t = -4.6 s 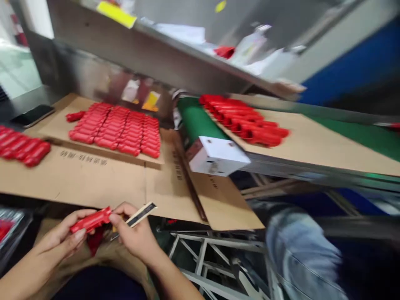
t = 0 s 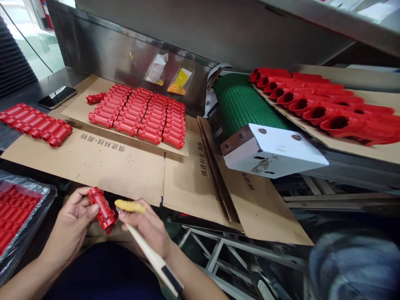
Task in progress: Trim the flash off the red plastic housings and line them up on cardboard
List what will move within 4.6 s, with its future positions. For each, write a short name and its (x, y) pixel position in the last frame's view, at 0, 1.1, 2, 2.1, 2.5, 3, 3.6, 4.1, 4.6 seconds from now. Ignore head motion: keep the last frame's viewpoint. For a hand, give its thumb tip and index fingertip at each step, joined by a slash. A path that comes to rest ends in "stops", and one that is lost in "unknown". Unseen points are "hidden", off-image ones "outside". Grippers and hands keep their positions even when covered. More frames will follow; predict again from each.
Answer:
red plastic housing: (101, 208) (100, 209) (104, 211) (103, 212) (103, 212) (104, 214) (103, 217) (97, 214) (96, 215)
cream-handled utility knife: (152, 256) (157, 262) (151, 246) (144, 252) (143, 255) (147, 252) (154, 214) (157, 260) (157, 259)
left hand: (102, 201)/(97, 192) (99, 203)/(95, 192) (104, 212)/(98, 206) (105, 214)/(100, 209) (106, 216)/(100, 212) (104, 216)/(99, 209) (96, 218)/(108, 202) (101, 210)/(96, 201) (100, 211)/(95, 202)
right hand: (125, 221)/(117, 218) (121, 239)/(115, 231) (122, 229)/(118, 218) (120, 227)/(114, 217) (115, 227)/(110, 219) (122, 225)/(118, 218) (122, 208)/(123, 217) (121, 238)/(116, 226) (120, 235)/(115, 225)

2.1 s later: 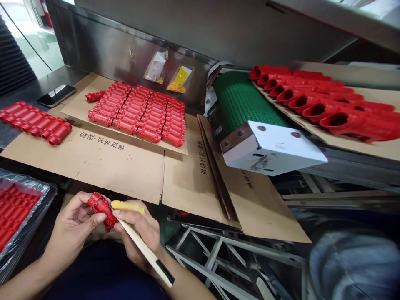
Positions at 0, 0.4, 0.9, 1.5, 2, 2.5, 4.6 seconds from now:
cream-handled utility knife: (144, 248) (142, 251) (146, 248) (153, 211) (156, 256) (156, 255) (161, 264)
left hand: (105, 211)/(100, 206) (106, 213)/(100, 209) (104, 212)/(99, 206) (96, 214)/(108, 199) (101, 207)/(96, 198) (100, 208)/(95, 199) (97, 202)/(97, 187)
right hand: (120, 224)/(114, 214) (115, 224)/(109, 216) (122, 222)/(118, 214) (122, 205)/(123, 215) (121, 234)/(115, 222) (120, 231)/(115, 221) (119, 236)/(114, 233)

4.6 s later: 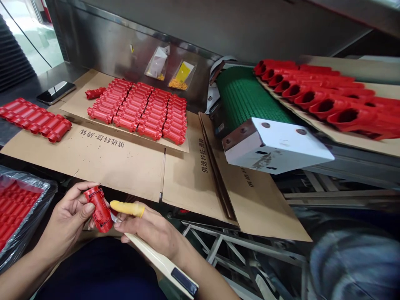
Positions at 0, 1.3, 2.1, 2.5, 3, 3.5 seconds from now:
red plastic housing: (99, 209) (108, 215) (110, 218) (109, 218) (108, 218) (102, 211)
cream-handled utility knife: (159, 262) (150, 246) (164, 240) (157, 247) (156, 248) (137, 261)
left hand: (96, 200)/(96, 186) (108, 213)/(102, 199) (110, 214)/(104, 198) (110, 215)/(104, 200) (109, 216)/(103, 200) (105, 210)/(96, 197)
right hand: (117, 234)/(112, 231) (121, 221)/(114, 211) (127, 219)/(123, 212) (122, 222)/(116, 213) (121, 222)/(117, 212) (119, 222)/(109, 216)

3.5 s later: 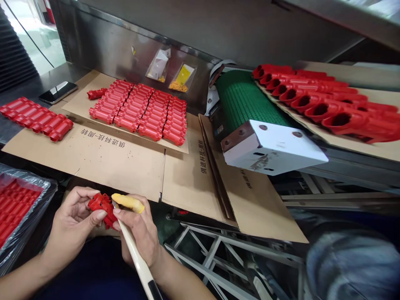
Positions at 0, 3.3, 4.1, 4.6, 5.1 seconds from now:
left hand: (106, 208)/(98, 196) outside unknown
right hand: (120, 220)/(111, 214) outside outside outside unknown

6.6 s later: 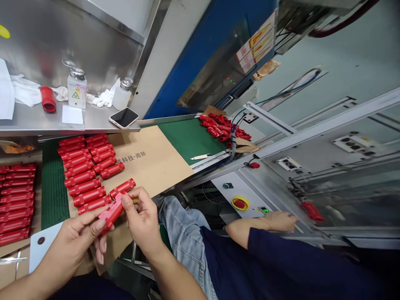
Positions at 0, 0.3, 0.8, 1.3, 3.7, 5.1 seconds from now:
red plastic housing: (111, 214) (113, 210) (111, 208) (108, 211) (123, 183) (121, 181)
left hand: (106, 219)/(119, 218) (105, 222)/(116, 209) (101, 217)/(111, 206) (100, 224)/(109, 204) unknown
right hand: (122, 198)/(124, 206) (116, 201)/(122, 204) (106, 208)/(120, 200) (126, 198)/(122, 201) (126, 188)/(124, 173) (122, 187)/(108, 157)

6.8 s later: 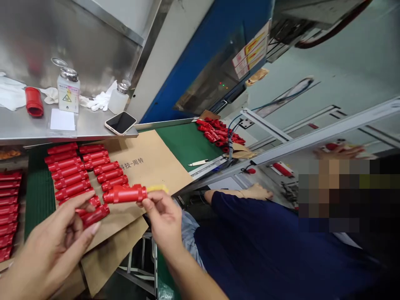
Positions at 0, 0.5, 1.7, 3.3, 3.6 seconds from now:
red plastic housing: (125, 194) (111, 229) (131, 192) (118, 188) (118, 188)
left hand: (100, 230)/(99, 199) (109, 248)/(112, 230) (70, 184)/(69, 168) (70, 148)/(69, 146) (95, 178)/(97, 169)
right hand: (142, 196)/(142, 199) (133, 247)/(129, 248) (147, 200)/(146, 205) (125, 149)/(126, 149) (130, 186)/(135, 191)

